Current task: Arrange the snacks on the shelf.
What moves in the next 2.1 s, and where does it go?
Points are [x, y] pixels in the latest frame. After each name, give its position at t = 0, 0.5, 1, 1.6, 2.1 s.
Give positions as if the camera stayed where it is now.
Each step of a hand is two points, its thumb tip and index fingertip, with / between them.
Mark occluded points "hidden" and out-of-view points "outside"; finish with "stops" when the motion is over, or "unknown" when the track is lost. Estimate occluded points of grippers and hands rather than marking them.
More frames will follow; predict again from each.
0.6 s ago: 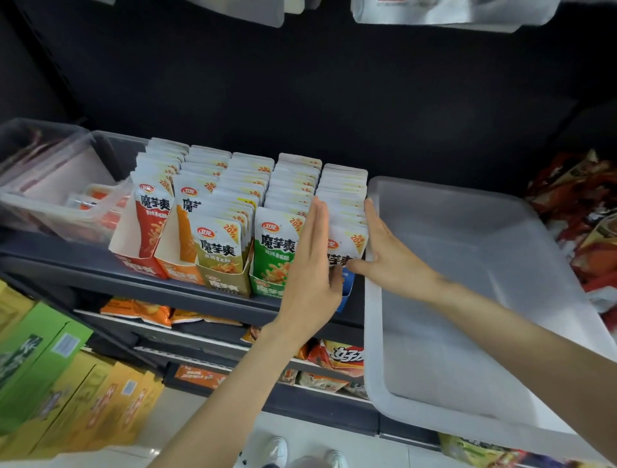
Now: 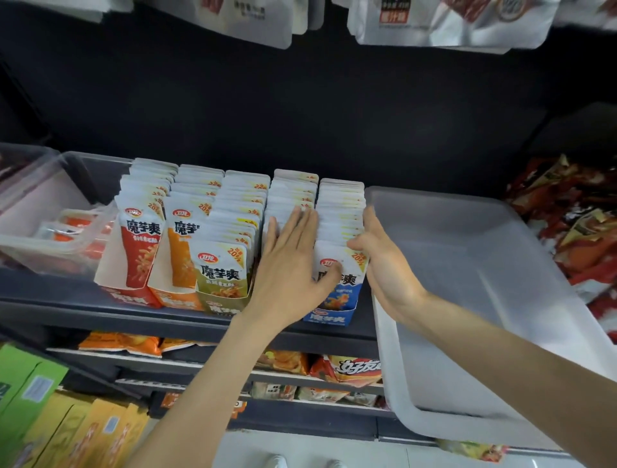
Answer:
left hand: [343, 254]/[314, 203] [353, 253]/[329, 189] [315, 201]/[309, 175] [317, 193]/[318, 166] [335, 234]/[331, 185]
right hand: [344, 247]/[342, 200] [351, 221]/[359, 186] [333, 214]/[343, 180] [334, 212]/[341, 179] [367, 229]/[366, 193]

